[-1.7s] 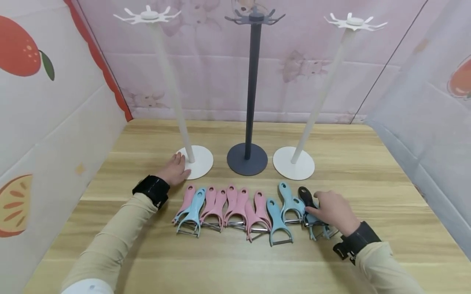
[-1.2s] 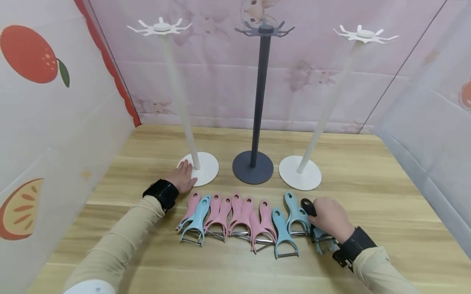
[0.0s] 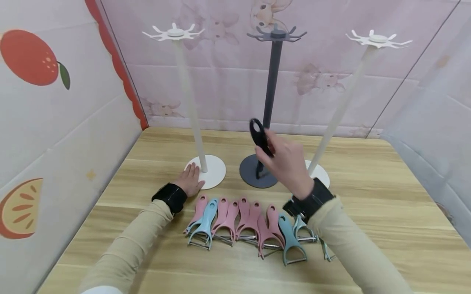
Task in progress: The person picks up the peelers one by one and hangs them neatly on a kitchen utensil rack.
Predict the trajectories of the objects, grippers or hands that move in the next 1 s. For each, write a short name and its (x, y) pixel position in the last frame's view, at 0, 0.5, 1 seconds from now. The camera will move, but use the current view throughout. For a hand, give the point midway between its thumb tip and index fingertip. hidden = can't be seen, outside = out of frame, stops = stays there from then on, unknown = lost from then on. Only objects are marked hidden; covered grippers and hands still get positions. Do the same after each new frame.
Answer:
black peeler: (261, 145) (216, 78) (197, 67)
right hand: (256, 142) (211, 70) (192, 62)

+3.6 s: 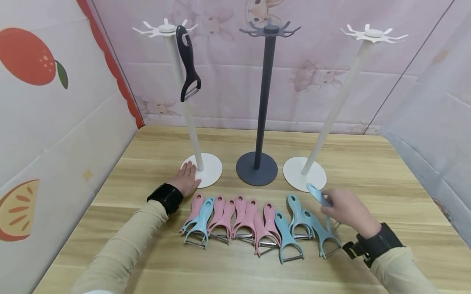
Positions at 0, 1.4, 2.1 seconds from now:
light blue peeler: (323, 203) (211, 67) (195, 58)
right hand: (319, 205) (207, 64) (193, 58)

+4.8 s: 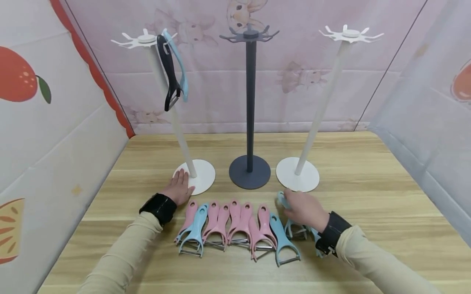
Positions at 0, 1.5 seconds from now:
light blue peeler: (286, 208) (207, 81)
right hand: (282, 205) (204, 73)

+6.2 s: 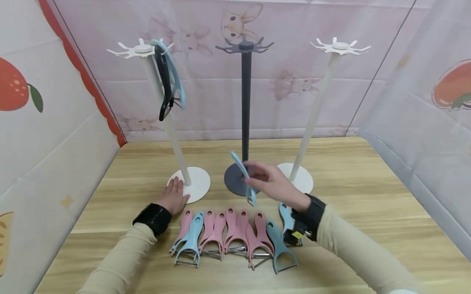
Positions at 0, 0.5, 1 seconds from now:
light blue peeler: (245, 177) (209, 112) (181, 67)
right hand: (241, 171) (207, 108) (183, 66)

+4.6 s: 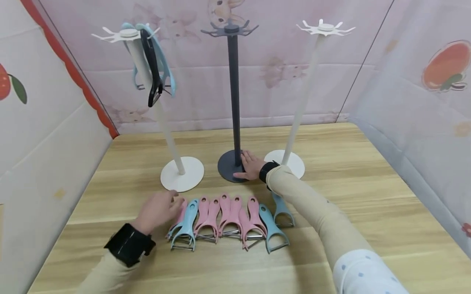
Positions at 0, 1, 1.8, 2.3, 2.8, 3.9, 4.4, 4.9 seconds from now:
pink peeler: (180, 216) (181, 211) (178, 207) (175, 199) (195, 133) (229, 65) stops
left hand: (178, 199) (181, 215) (175, 210) (172, 201) (194, 131) (228, 64) (219, 78) (202, 136)

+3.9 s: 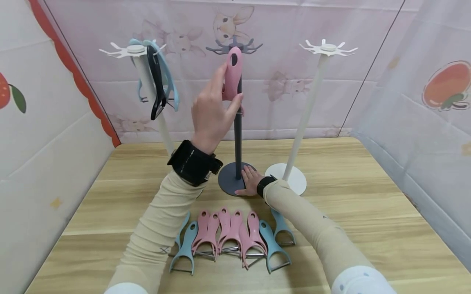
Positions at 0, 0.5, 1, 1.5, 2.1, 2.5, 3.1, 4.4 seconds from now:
light blue peeler: (181, 229) (181, 229) (181, 229) (181, 229) (181, 225) (180, 215) (193, 167) (215, 75)
left hand: (232, 79) (223, 93) (204, 148) (188, 206) (178, 228) (178, 207) (191, 159) (210, 68)

